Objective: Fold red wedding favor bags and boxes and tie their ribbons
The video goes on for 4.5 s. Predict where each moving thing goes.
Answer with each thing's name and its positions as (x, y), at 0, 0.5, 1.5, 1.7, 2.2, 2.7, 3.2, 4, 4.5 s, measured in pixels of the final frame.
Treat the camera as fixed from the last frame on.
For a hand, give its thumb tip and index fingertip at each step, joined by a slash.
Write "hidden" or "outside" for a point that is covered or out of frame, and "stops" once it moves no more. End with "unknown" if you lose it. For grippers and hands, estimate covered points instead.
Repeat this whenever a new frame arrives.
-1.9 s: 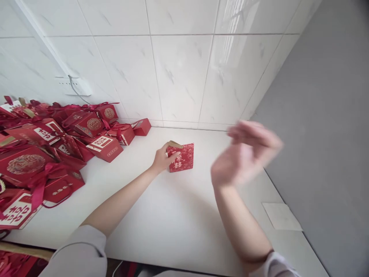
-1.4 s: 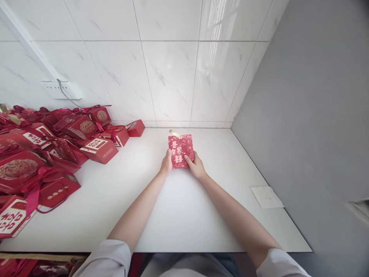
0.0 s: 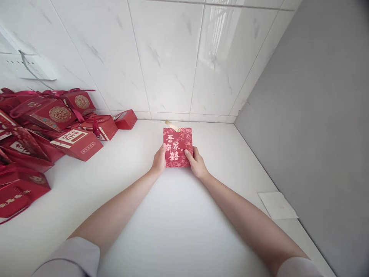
left hand: (164, 142)/(173, 144) (164, 142)/(173, 144) (165, 143)/(174, 146) (164, 142)/(174, 146) (163, 143)/(172, 146) (165, 142)/(173, 146) (168, 143)/(170, 142) (172, 143)/(174, 146) (171, 142)/(178, 143)
right hand: (185, 149)/(186, 149) (185, 150)/(186, 149) (185, 150)/(186, 149) (185, 150)/(186, 149) (184, 149)/(185, 149) (185, 149)/(186, 148) (188, 151)/(188, 143) (192, 149)/(193, 146) (189, 149)/(190, 149)

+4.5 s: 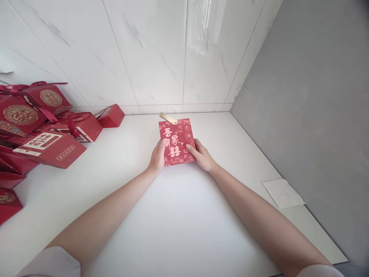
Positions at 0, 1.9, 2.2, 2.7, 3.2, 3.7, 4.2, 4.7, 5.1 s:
left hand: (164, 138)/(172, 138) (174, 147)/(179, 137) (174, 147)/(180, 137) (173, 148)/(177, 134) (164, 139)/(175, 136) (163, 138)/(172, 135) (170, 140)/(172, 137) (170, 139)/(171, 134) (181, 151)/(167, 127)
right hand: (185, 144)/(185, 144) (188, 152)/(180, 133) (188, 151)/(180, 133) (188, 151)/(181, 133) (188, 146)/(185, 131) (184, 151)/(192, 128) (192, 141)/(184, 135) (190, 144)/(187, 134) (178, 165)/(177, 141)

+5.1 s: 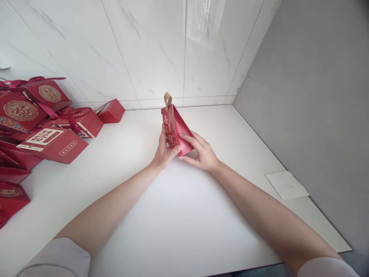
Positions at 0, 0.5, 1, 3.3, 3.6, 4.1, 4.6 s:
red floral favor bag with gold handle: (177, 131) (181, 131) (187, 134) (186, 141) stops
left hand: (182, 144)/(167, 121) (176, 138)/(171, 124) (181, 141)/(173, 129) (176, 136)/(177, 137) stops
right hand: (179, 158)/(177, 134) (192, 138)/(183, 131) (198, 133)/(203, 120) (195, 135)/(193, 125) stops

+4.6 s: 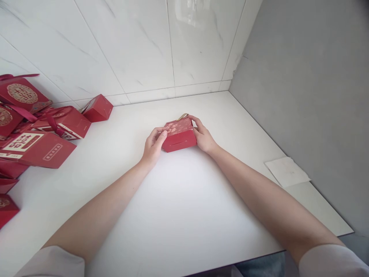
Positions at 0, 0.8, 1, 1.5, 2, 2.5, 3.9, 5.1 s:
red floral favor bag with gold handle: (179, 134) (179, 126) (181, 129) (170, 132) stops
left hand: (167, 130)/(169, 131) (166, 132)/(164, 127) (169, 134)/(169, 134) (149, 126)/(166, 124) stops
right hand: (189, 127)/(187, 116) (190, 123)/(186, 118) (200, 115)/(181, 121) (174, 142)/(175, 129) stops

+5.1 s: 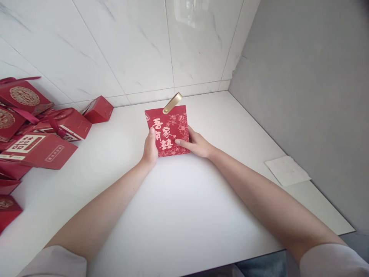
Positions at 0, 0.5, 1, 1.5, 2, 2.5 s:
left hand: (151, 126)/(166, 125) (149, 126)/(166, 125) (148, 126)/(165, 125) (148, 126)/(164, 125) (144, 125)/(160, 123) (156, 127)/(158, 120)
right hand: (174, 141)/(175, 129) (174, 141)/(175, 129) (174, 141)/(175, 129) (174, 142)/(175, 128) (181, 133)/(174, 130) (178, 138)/(163, 139)

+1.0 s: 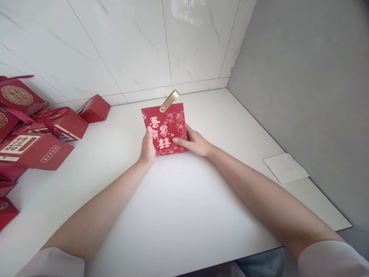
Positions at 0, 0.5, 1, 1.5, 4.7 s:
red floral favor bag with gold handle: (166, 129) (166, 129) (162, 128) (168, 127) (178, 134)
left hand: (145, 125)/(163, 124) (145, 125)/(162, 124) (141, 124)/(157, 122) (153, 126)/(155, 119) (177, 146)/(175, 122)
right hand: (172, 140)/(173, 128) (171, 141)/(173, 127) (179, 132)/(171, 129) (175, 137)/(161, 138) unknown

